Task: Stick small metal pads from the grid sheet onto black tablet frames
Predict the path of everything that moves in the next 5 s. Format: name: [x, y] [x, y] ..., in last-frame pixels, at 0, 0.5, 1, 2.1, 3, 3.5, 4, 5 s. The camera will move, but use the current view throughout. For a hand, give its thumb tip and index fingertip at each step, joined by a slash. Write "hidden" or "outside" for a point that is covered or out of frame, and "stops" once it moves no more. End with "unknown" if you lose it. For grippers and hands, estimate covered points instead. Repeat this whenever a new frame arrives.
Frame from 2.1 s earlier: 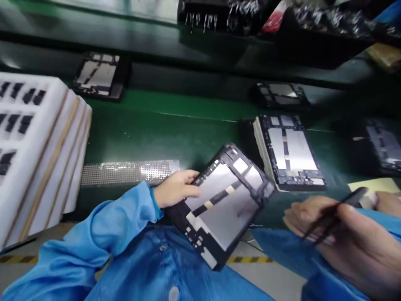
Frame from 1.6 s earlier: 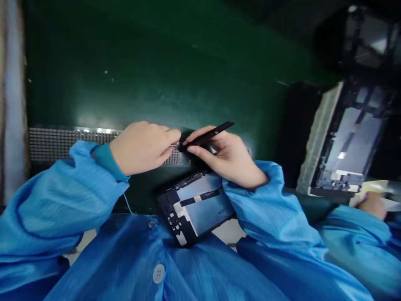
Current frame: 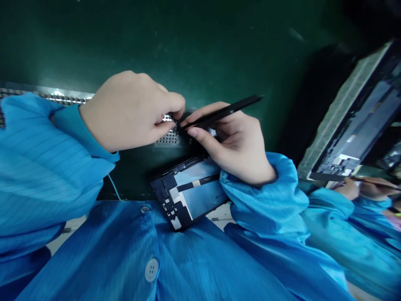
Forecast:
black tweezers: [222, 112] [258, 128] [240, 180] [260, 113] [239, 123] [222, 123] [296, 152] [218, 123]
left hand: [166, 117]/[164, 120] [165, 115]/[166, 118] [167, 118]/[170, 115] [170, 115]/[166, 116] [178, 112]/[163, 113] [170, 117]/[165, 116] [176, 114]/[162, 113] [170, 117]/[165, 117]
right hand: [186, 127]/[185, 123] [204, 143]/[204, 137] [199, 172]/[203, 167] [213, 130]/[212, 126] [199, 140]/[201, 134] [184, 137]/[185, 135] [251, 144]/[256, 143] [182, 140]/[181, 136]

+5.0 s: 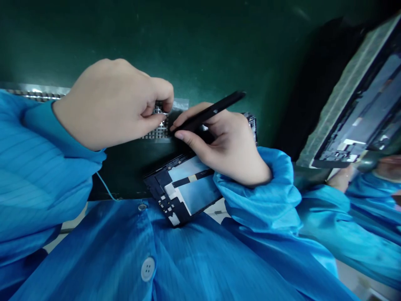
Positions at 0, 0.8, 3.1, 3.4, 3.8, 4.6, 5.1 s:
black tablet frame: [193, 180] [218, 172] [316, 216] hidden hidden hidden hidden
black tablet frame: hidden hidden [226, 162] [191, 179] stops
black tweezers: [209, 113] [304, 192] hidden [272, 73] [212, 59] [217, 178] [215, 78]
left hand: [159, 110]/[156, 111] [176, 188]/[165, 145] [218, 144]/[206, 131] [171, 120]/[168, 124] [151, 113]/[151, 119] [157, 107]/[154, 113] [154, 113]/[155, 116]
right hand: [172, 134]/[171, 130] [270, 185]/[274, 182] unknown

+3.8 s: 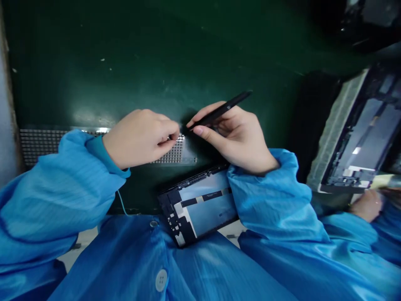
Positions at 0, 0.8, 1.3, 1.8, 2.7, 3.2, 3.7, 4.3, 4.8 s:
black tweezers: [219, 111] [228, 199] [222, 123] [223, 124] [222, 126] [231, 127] [279, 182] [222, 128] [299, 167]
left hand: [169, 141]/[168, 145] [174, 136]/[170, 140] [171, 140]/[171, 141] [172, 139]/[173, 140] [173, 140]/[175, 141] [176, 138]/[174, 140] [176, 135]/[171, 135] [174, 140]/[175, 140] [186, 140]/[176, 139]
right hand: [190, 133]/[190, 125] [195, 194]/[200, 189] [192, 140]/[196, 132] [195, 142]/[198, 136] [191, 148]/[197, 140] [206, 145]/[206, 138] [239, 171]/[246, 168] [187, 144]/[190, 138] [258, 155]/[260, 152]

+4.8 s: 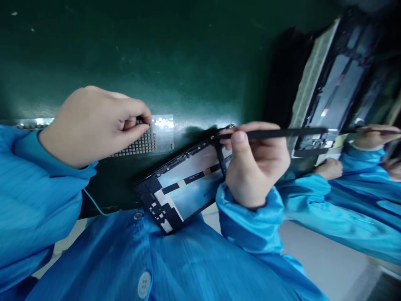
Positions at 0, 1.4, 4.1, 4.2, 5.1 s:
black tablet frame: hidden hidden [220, 195] [207, 200] [186, 179]
black tweezers: [271, 134] [276, 136] [382, 226] [345, 187] [230, 149]
left hand: [152, 122]/[146, 124] [163, 133]/[150, 128] [211, 192]/[201, 174] [198, 185]/[192, 166] [142, 132]/[148, 131]
right hand: [230, 128]/[232, 124] [241, 140]/[238, 138] outside/[316, 214] [311, 192]/[299, 175] [198, 155]/[194, 144]

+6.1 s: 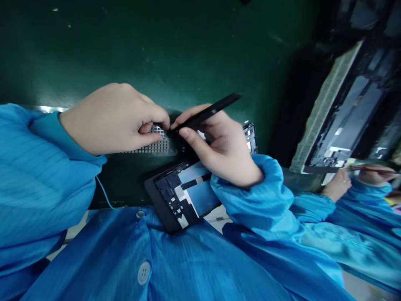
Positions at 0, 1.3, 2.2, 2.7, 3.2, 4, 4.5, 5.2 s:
black tweezers: [206, 114] [239, 179] [233, 173] [225, 192] [205, 124] [280, 146] [205, 134] [293, 138]
left hand: [157, 131]/[157, 131] [171, 128]/[161, 127] [168, 129]/[159, 128] [169, 129]/[160, 127] [164, 129]/[160, 131] [163, 128]/[159, 125] [167, 129]/[160, 130] [162, 127]/[157, 127]
right hand: [181, 132]/[177, 127] [203, 174]/[206, 168] [199, 175]/[202, 169] [193, 182]/[194, 175] [178, 141]/[174, 133] [243, 145]/[247, 139] [178, 147]/[173, 142] [268, 133]/[261, 136]

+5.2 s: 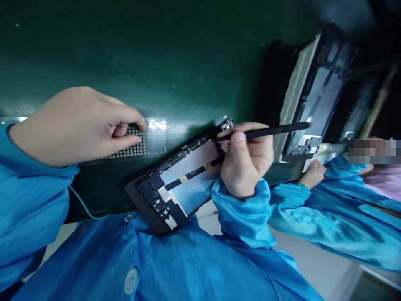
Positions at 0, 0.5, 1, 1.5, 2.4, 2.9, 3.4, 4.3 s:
black tablet frame: [183, 176] [183, 176] [183, 176] [183, 176] [201, 175] [267, 147] [290, 86] hidden
black tablet frame: hidden hidden hidden hidden hidden outside outside [187, 185]
black tweezers: [262, 132] [266, 136] [181, 139] [285, 155] [281, 201] [317, 208] [327, 205] [358, 195]
left hand: [138, 131]/[137, 130] [139, 131]/[138, 131] [139, 138]/[140, 132] [160, 155]/[143, 136] [170, 203]/[166, 147] [212, 211]/[263, 146] [118, 105]/[79, 16] [187, 200]/[178, 184]
right hand: [240, 129]/[235, 132] [214, 139]/[215, 128] [155, 153]/[150, 149] [273, 154]/[263, 153] [253, 189]/[251, 189] [276, 175]/[281, 148] unknown

